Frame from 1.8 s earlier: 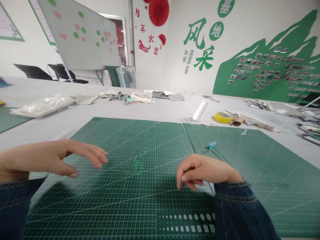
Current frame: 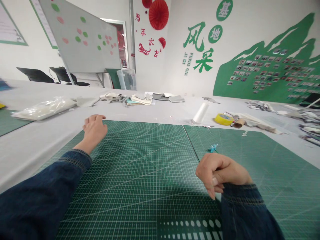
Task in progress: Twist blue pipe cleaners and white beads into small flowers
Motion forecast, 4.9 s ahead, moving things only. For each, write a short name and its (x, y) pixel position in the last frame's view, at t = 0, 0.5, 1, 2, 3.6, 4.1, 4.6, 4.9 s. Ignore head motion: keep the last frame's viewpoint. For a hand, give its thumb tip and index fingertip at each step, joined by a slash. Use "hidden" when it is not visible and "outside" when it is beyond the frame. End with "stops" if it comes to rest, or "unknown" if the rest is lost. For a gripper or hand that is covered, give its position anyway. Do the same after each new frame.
thin green thread: (131, 143) (134, 145) (154, 152) (129, 137) (114, 139) (113, 138) (116, 140) (121, 135)
left hand: (108, 125)/(108, 120) (161, 177)/(166, 169) (151, 151)/(150, 153) (107, 125)/(108, 126) (100, 118)/(99, 117) (85, 129)/(79, 126) (113, 140)/(112, 140) (113, 125)/(111, 119)
right hand: (210, 181)/(210, 194) (211, 182)/(211, 196) (217, 183)/(220, 197) (268, 213)/(274, 217) (264, 171)/(265, 180) (259, 171)/(264, 181) (255, 174)/(261, 186) (238, 170)/(246, 188)

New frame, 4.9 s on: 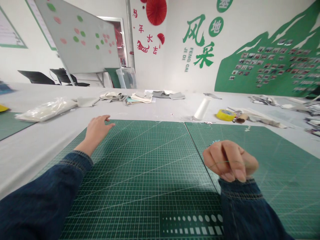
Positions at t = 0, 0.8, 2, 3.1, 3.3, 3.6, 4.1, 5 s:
thin green thread: (120, 133) (178, 144) (160, 141) (161, 135) (155, 137) (151, 137) (159, 148) (157, 137)
left hand: (114, 124)/(111, 119) (176, 155)/(176, 157) (137, 132)/(134, 139) (134, 131)/(134, 134) (144, 137)/(145, 129) (167, 154)/(169, 138) (158, 146)/(155, 152) (142, 133)/(142, 137)
right hand: (239, 165)/(247, 183) (186, 141)/(182, 146) (193, 147)/(193, 153) (201, 138)/(201, 142) (188, 141)/(188, 147) (171, 151)/(173, 158) (175, 148)/(173, 156) (207, 144)/(208, 151)

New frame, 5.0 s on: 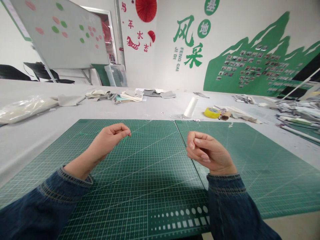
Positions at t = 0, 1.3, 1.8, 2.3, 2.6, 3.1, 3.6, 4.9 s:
thin green thread: (145, 136) (107, 130) (105, 128) (104, 130) (103, 130) (106, 131) (102, 130) (109, 128)
right hand: (193, 140)/(193, 147) (222, 134)/(224, 138) (227, 134)/(231, 139) (187, 143)/(186, 145) (156, 146)/(154, 128) (147, 152)/(149, 159) (157, 149)/(157, 158) (206, 146)/(206, 146)

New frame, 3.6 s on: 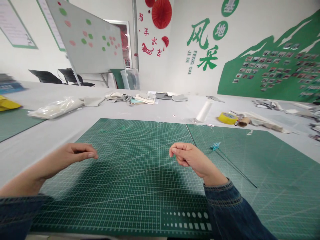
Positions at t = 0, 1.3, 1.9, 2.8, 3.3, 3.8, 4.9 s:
blue flower on green wire stem: (215, 147) (217, 147) (173, 135) (177, 133) (179, 129) (170, 134) (168, 137)
left hand: (94, 153)/(96, 160) (164, 149)/(166, 151) (173, 146)/(173, 145) (163, 150)/(159, 159) (147, 142)/(150, 139) (166, 142)/(168, 141) (165, 146)/(162, 138)
right hand: (171, 149)/(171, 158) (220, 152)/(220, 153) (175, 141)/(179, 141) (178, 141)/(182, 139) (180, 137)/(180, 137) (171, 143)/(170, 142) (173, 144)/(166, 142)

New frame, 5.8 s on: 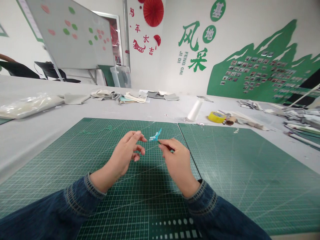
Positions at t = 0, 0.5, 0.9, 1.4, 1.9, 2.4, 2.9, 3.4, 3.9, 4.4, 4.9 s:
thin green thread: (110, 129) (112, 128) (115, 131) (111, 129) (110, 128) (112, 128) (112, 128) (113, 128) (113, 129) (102, 131) (111, 127)
blue flower on green wire stem: (156, 137) (176, 127) (198, 122) (211, 120) (200, 120) (156, 136) (156, 136) (157, 137) (149, 142) (141, 157) (152, 142)
left hand: (143, 134)/(145, 138) (117, 135)/(130, 134) (118, 131)/(121, 129) (114, 139)/(117, 142) unknown
right hand: (161, 144)/(157, 143) (177, 134)/(176, 132) (195, 128)/(196, 126) (209, 126)/(211, 124) (198, 127)/(199, 124) (158, 144)/(157, 142) (158, 145)/(156, 143) (161, 145)/(159, 145) (161, 149)/(155, 151) (153, 155)/(149, 161) (161, 148)/(158, 147)

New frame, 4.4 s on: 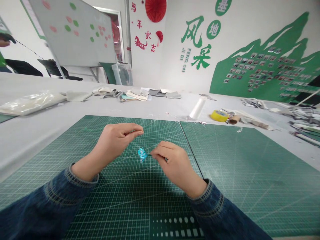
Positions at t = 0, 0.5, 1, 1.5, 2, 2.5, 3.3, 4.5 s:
thin green thread: (102, 128) (112, 125) stops
blue flower on green wire stem: (142, 155) (154, 140) (160, 135) (150, 138) (157, 134) (158, 134) (166, 128) (159, 132)
left hand: (142, 132)/(142, 134) (150, 142)/(150, 145) (150, 139)/(148, 139) (149, 135)/(146, 145) (151, 148)/(155, 136) (159, 145)/(155, 150) (152, 141)/(150, 151) (131, 122)/(149, 123)
right hand: (154, 153)/(150, 159) (163, 146)/(159, 145) (170, 141)/(163, 139) (164, 144)/(157, 143) (163, 143)/(160, 142) (164, 142)/(161, 142) (173, 137)/(170, 136) (166, 142)/(162, 141)

